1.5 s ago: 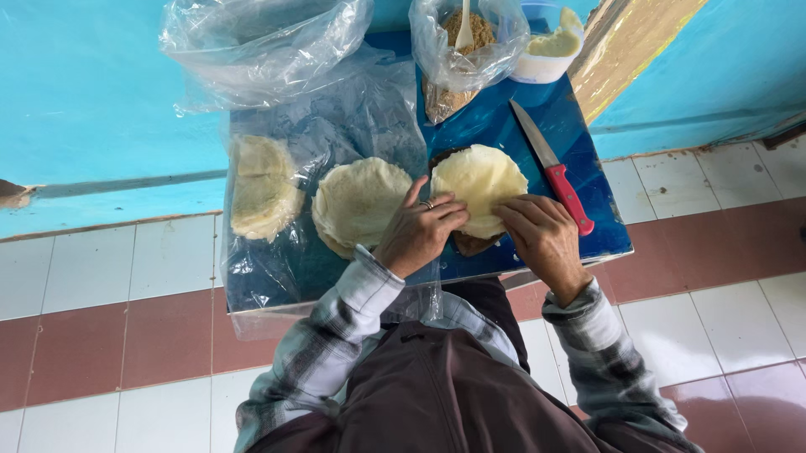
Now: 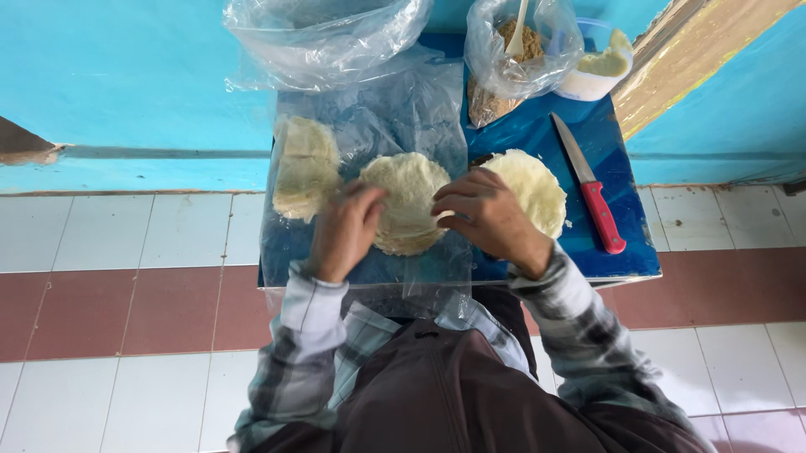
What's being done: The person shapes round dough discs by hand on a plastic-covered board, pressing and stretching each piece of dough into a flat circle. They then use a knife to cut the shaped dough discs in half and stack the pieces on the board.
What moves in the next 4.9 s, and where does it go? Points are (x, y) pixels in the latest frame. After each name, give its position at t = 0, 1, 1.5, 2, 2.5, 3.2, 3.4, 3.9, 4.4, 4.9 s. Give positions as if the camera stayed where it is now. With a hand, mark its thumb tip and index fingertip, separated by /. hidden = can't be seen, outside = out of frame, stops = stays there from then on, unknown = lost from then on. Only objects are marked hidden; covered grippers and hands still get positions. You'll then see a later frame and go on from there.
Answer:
thin round pale dough sheet: (405, 191) (418, 174) (408, 168) (409, 167) (417, 181) (507, 186) (518, 213) (524, 203) (484, 193) (494, 212)
left hand: (382, 203)/(388, 192) (351, 215)/(353, 194) (374, 211)/(367, 207) (373, 213)/(371, 182) (373, 224)/(387, 201) (479, 182)/(469, 142) (495, 184)/(495, 176) (496, 186)/(504, 173) (482, 203)/(480, 179) (435, 202)/(434, 182)
right hand: (444, 226)/(440, 214) (368, 213)/(377, 199) (384, 194)/(388, 193) (379, 204)/(391, 189) (429, 177)/(425, 155) (535, 160)/(530, 149) (554, 179)/(551, 172) (550, 159)/(549, 154) (484, 222)/(490, 214) (528, 207)/(525, 200)

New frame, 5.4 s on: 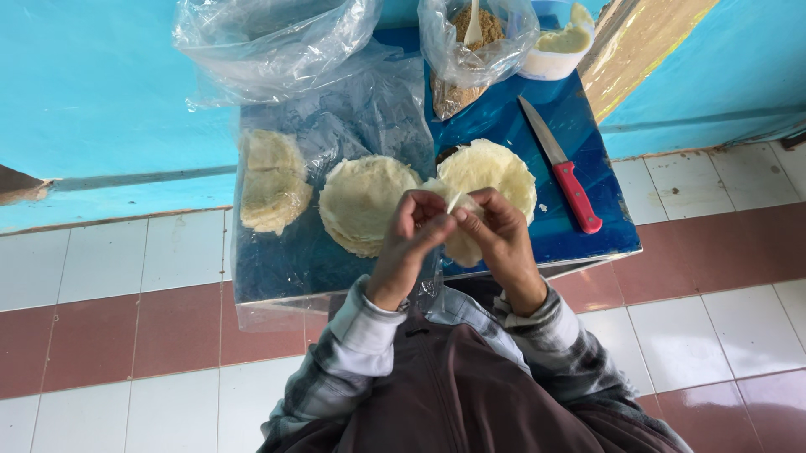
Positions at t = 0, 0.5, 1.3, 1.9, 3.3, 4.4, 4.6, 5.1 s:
thin round pale dough sheet: (462, 214) (461, 210) (477, 221) (542, 203) (481, 185) (484, 184) (489, 182) (487, 190)
thin round pale dough sheet: (437, 196) (436, 198) (426, 217) (326, 227) (415, 210) (420, 197) (442, 193) (479, 141)
left hand: (439, 218)/(441, 206) (441, 213)/(442, 212) (395, 200)/(404, 204) (299, 201)/(309, 211) (421, 189)/(413, 195) (430, 178)/(424, 183) (455, 160)/(446, 167) (505, 99)/(490, 103)
right hand: (460, 214)/(459, 208) (462, 221)/(470, 203) (516, 200)/(504, 203) (552, 164)/(543, 171) (504, 180)/(524, 175) (503, 224)/(506, 209) (503, 228)/(505, 208) (502, 229)/(498, 220)

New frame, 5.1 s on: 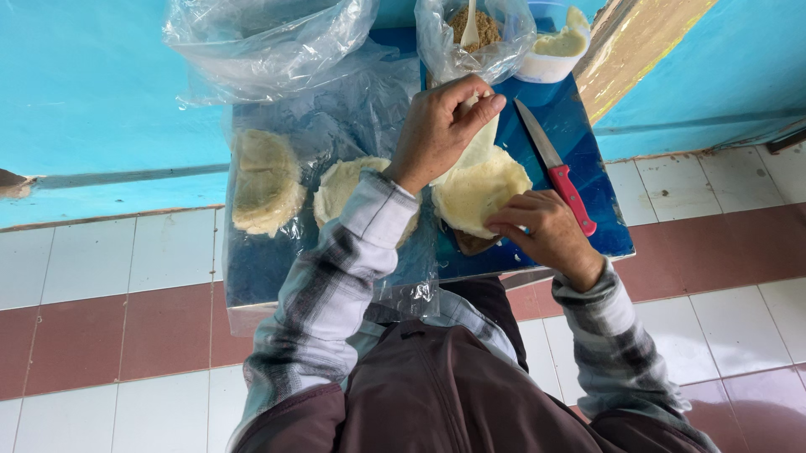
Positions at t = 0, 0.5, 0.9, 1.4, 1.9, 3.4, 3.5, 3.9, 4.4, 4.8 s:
thin round pale dough sheet: (476, 145) (498, 145) (501, 147) (508, 168) (501, 195) (487, 186) stops
left hand: (502, 102)/(486, 106) (527, 101)/(512, 105) (532, 98)/(519, 100) (547, 136)/(541, 135) (499, 162)/(502, 158) (370, 226)/(373, 213) (360, 243)/(364, 227) (392, 242)/(387, 232) (382, 213)/(378, 214) (372, 190)/(370, 191)
right hand: (497, 231)/(493, 222) (517, 215)/(518, 205) (512, 217)/(511, 204) (545, 189)/(559, 138) (544, 168)/(536, 166) (440, 225)/(438, 210) (409, 236)/(404, 224) (409, 230)/(405, 220) (404, 208)/(400, 195) (412, 233)/(399, 225)

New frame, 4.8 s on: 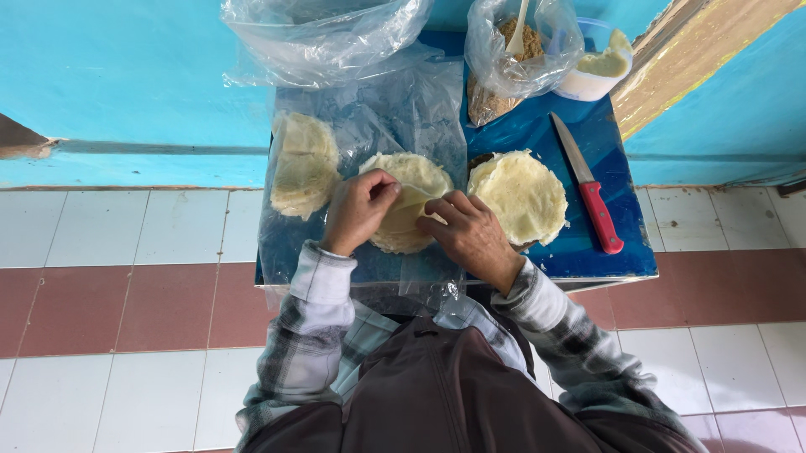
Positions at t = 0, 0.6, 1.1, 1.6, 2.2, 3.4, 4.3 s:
thin round pale dough sheet: (405, 184) (388, 161) (407, 178) (431, 225) (428, 236) (462, 239) (486, 232)
thin round pale dough sheet: hidden hidden hidden hidden hidden (431, 239) (392, 238)
left hand: (397, 187)/(395, 188) (359, 130)/(362, 136) (380, 152)/(379, 140) (434, 219)/(424, 212) (418, 230)/(423, 225) (406, 219)/(410, 218) (351, 208)/(352, 206)
right hand: (433, 234)/(421, 224) (439, 236)/(424, 222) (426, 225)/(439, 185) (436, 211)/(439, 201) (439, 236)/(439, 226) (476, 216)/(472, 212) (530, 196)/(521, 202)

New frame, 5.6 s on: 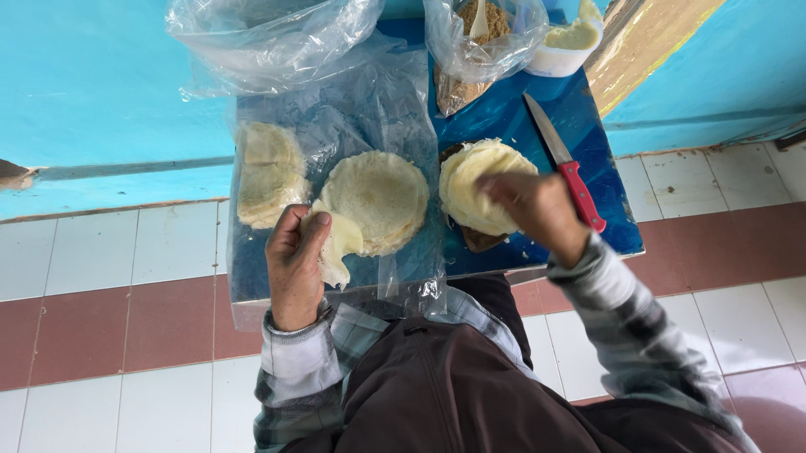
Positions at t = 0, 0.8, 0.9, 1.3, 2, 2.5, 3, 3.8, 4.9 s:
thin round pale dough sheet: (338, 244) (345, 246) (342, 245) (428, 230) (510, 205) (494, 185) (501, 178) (490, 190) (490, 190)
thin round pale dough sheet: (377, 199) (377, 199) (377, 199) (377, 199) (377, 199) (377, 199) (377, 199) (366, 202) (365, 185)
left hand: (323, 218)/(323, 220) (331, 217)/(328, 218) (327, 218)/(323, 219) (428, 211)/(423, 204) (473, 180)/(469, 175) (465, 161)/(460, 141) (476, 194)/(479, 181) (333, 217)/(332, 204) (355, 170)/(351, 169)
right hand: (482, 191)/(478, 181) (475, 151)/(462, 137) (476, 167)/(465, 135) (476, 212)/(476, 156) (525, 179)/(527, 168) (510, 156)/(517, 153) (493, 214)/(493, 203) (393, 237)/(390, 224) (394, 168)/(394, 155)

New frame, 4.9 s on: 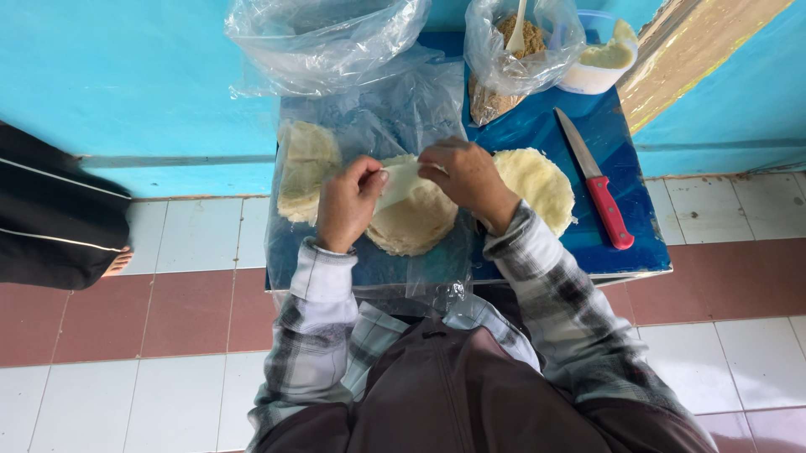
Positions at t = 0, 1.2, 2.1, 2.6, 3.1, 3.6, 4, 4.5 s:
thin round pale dough sheet: (401, 184) (452, 94) (524, 196) (548, 201) (524, 193) (527, 188) (525, 193) (528, 185)
left hand: (384, 172)/(379, 171) (422, 78)/(421, 77) (494, 162)/(490, 156) (493, 186)/(501, 172) (487, 163)/(487, 150) (477, 231)/(485, 222) (474, 213)/(481, 200) (496, 201)/(492, 202)
right hand: (420, 174)/(422, 161) (473, 83)/(474, 74) (534, 166)/(536, 163) (561, 176)/(553, 173) (531, 161)/(533, 159) (534, 236)/(529, 211) (538, 240)/(536, 225) (521, 211)/(520, 205)

